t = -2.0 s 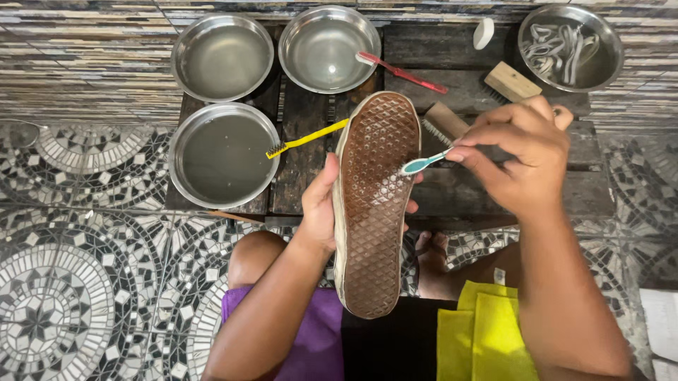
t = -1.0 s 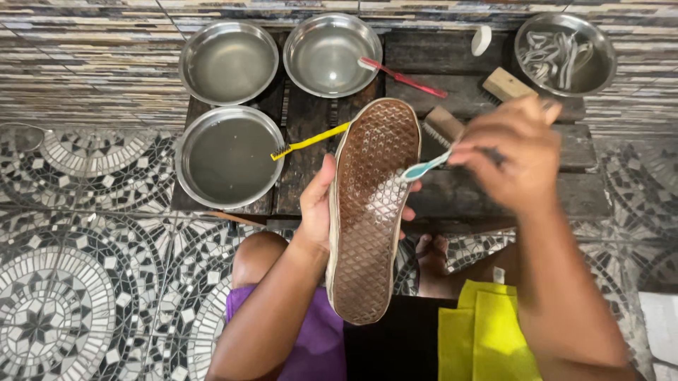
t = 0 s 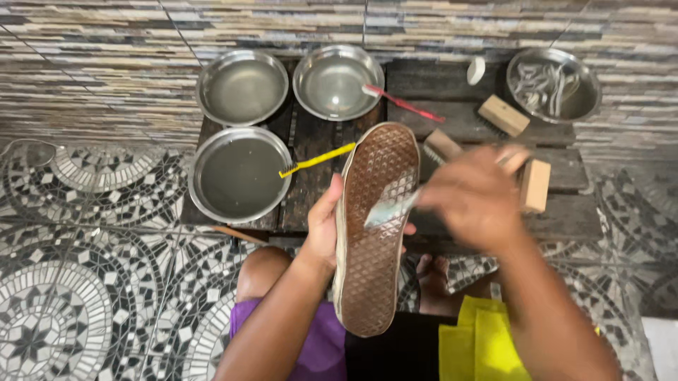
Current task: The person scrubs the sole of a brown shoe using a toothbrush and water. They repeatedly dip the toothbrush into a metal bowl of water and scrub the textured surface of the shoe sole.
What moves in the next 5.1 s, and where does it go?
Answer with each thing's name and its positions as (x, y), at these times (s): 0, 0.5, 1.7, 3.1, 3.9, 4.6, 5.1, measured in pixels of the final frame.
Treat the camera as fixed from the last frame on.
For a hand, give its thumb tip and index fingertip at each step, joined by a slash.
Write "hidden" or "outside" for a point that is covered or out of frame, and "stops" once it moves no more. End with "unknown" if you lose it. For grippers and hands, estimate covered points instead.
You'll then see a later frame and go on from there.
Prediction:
teal and white toothbrush: (418, 197) (438, 188) (443, 173) (426, 196) (451, 174) (450, 180) (433, 206)
left hand: (334, 183)/(397, 190) (345, 176)/(407, 187) (331, 172)/(401, 179) (339, 181)/(401, 189) (343, 184)/(410, 194) (352, 183)/(418, 198) (332, 179)/(400, 189)
right hand: (433, 198)/(419, 202) (448, 180)/(441, 190) (455, 171)/(449, 169) (442, 195)/(433, 200) (466, 166)/(452, 174) (484, 168)/(459, 184) (451, 203)/(438, 209)

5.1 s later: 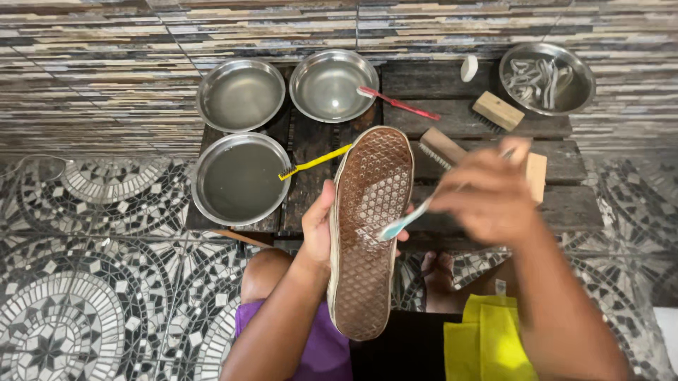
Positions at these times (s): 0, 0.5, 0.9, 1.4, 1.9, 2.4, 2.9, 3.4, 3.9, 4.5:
teal and white toothbrush: (429, 203) (431, 197) (430, 208) (468, 157) (422, 199) (414, 201) (440, 186) (412, 213) (446, 174) (441, 184)
left hand: (328, 182)/(396, 188) (329, 185)/(394, 188) (326, 186)/(395, 191) (329, 187)/(400, 191) (333, 188)/(395, 192) (344, 189)/(402, 194) (332, 190)/(392, 194) (328, 189)/(388, 191) stops
right hand: (446, 200)/(435, 206) (458, 215)/(438, 199) (445, 200)/(437, 212) (480, 158)/(477, 160) (444, 199)/(430, 201) (436, 209)/(418, 206) (452, 176)/(443, 191) (428, 203)/(420, 215) (460, 164)/(449, 174) (460, 172)/(447, 194)

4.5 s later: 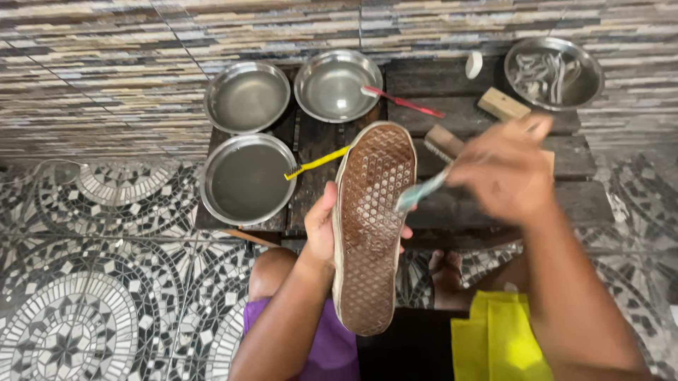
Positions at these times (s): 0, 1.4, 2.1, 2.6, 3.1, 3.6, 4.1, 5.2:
sneaker with brown waffle sole: (372, 226) (377, 228) (385, 232) (382, 233) (385, 232) (381, 232) stops
teal and white toothbrush: (445, 178) (435, 162) (420, 187) (451, 167) (425, 202) (453, 178) (441, 186) (447, 157)
left hand: (330, 186)/(402, 190) (338, 181)/(405, 190) (343, 186)/(406, 190) (336, 187)/(402, 183) (342, 190)/(415, 194) (338, 187)/(410, 189) (333, 190)/(399, 188) (336, 185)/(402, 186)
right hand: (464, 166)/(451, 188) (450, 163)/(439, 168) (433, 178)/(426, 190) (465, 160)/(458, 170) (447, 192)/(429, 196) (477, 165)/(457, 182) (461, 180)/(451, 189) (455, 150)/(453, 159)

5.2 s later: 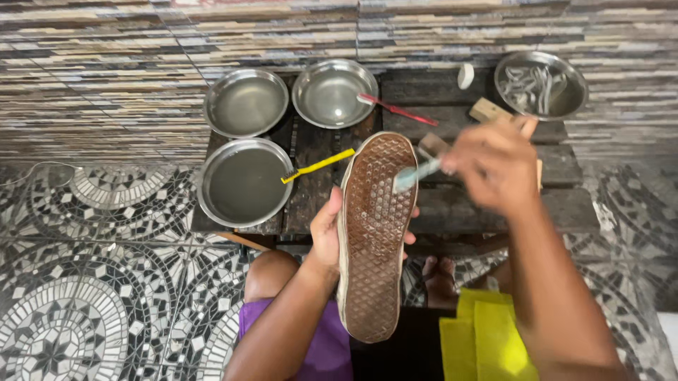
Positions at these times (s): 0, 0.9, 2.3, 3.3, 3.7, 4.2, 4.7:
sneaker with brown waffle sole: (375, 236) (378, 235) (362, 226) (377, 219) (384, 223) (369, 223) (376, 228)
teal and white toothbrush: (441, 164) (413, 183) (426, 185) (412, 153) (414, 151) (422, 159) (421, 155)
left hand: (334, 189)/(397, 191) (341, 186)/(404, 196) (321, 191)/(375, 182) (340, 210)/(369, 176) (336, 220)/(369, 187) (334, 206)/(374, 174) (328, 203)/(375, 175)
right hand: (449, 157)/(447, 165) (424, 181)/(417, 184) (435, 183)/(431, 186) (421, 159)/(418, 158) (423, 154)/(421, 154) (429, 163)/(425, 162) (433, 155)/(428, 157)

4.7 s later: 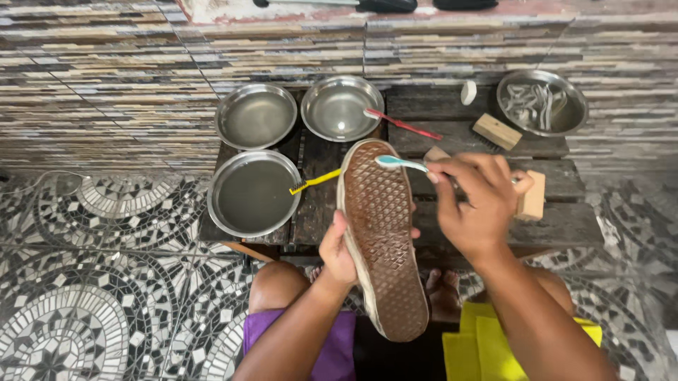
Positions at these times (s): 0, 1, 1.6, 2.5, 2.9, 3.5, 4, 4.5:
sneaker with brown waffle sole: (381, 239) (379, 247) (377, 242) (374, 242) (373, 238) (370, 237) stops
teal and white toothbrush: (426, 168) (446, 169) (431, 171) (436, 192) (434, 198) (441, 192) (420, 213) (425, 213)
left hand: (335, 214)/(380, 187) (335, 209)/(400, 201) (334, 210)/(388, 193) (326, 207)/(392, 198) (327, 207)/(389, 198) (326, 205)/(397, 203) (324, 203)/(378, 191) (323, 202)/(376, 190)
right hand: (437, 168)/(432, 171) (460, 167)/(453, 168) (441, 172)/(436, 172) (452, 190)/(442, 192) (447, 195)/(443, 202) (452, 187)/(444, 190) (442, 212)/(426, 217) (444, 212)/(430, 216)

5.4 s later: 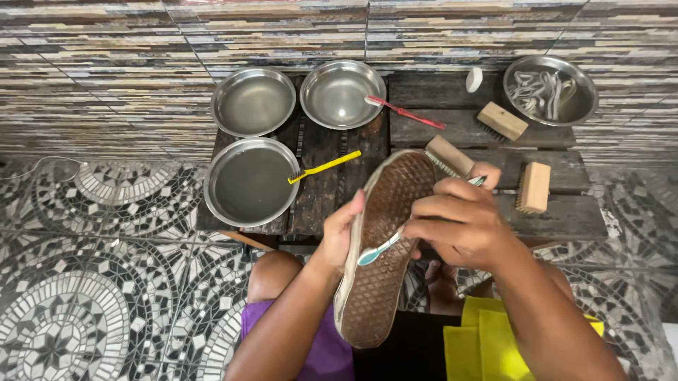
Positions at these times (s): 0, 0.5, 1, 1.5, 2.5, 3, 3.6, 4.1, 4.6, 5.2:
sneaker with brown waffle sole: (382, 247) (396, 267) (388, 266) (390, 259) (383, 252) (369, 241) (372, 243) (372, 243) (386, 245) (376, 240)
teal and white toothbrush: (402, 233) (437, 198) (411, 235) (460, 167) (462, 162) (429, 204) (460, 175) (436, 194) (427, 189) (415, 204)
left hand: (359, 195)/(408, 194) (395, 206)/(416, 232) (392, 220)/(420, 231) (378, 205)/(419, 217) (359, 205)/(408, 209) (336, 190)/(393, 198) (337, 195)/(407, 198) (338, 189)/(397, 193) (359, 207)/(402, 201) (343, 189)/(397, 186)
right hand: (418, 222)/(406, 234) (453, 186)/(445, 194) (424, 222)/(413, 234) (470, 159)/(465, 165) (465, 162)/(465, 160) (450, 217)/(434, 206) (472, 168)/(461, 173) (453, 192)/(443, 196) (440, 184)/(434, 189) (433, 200)/(418, 208)

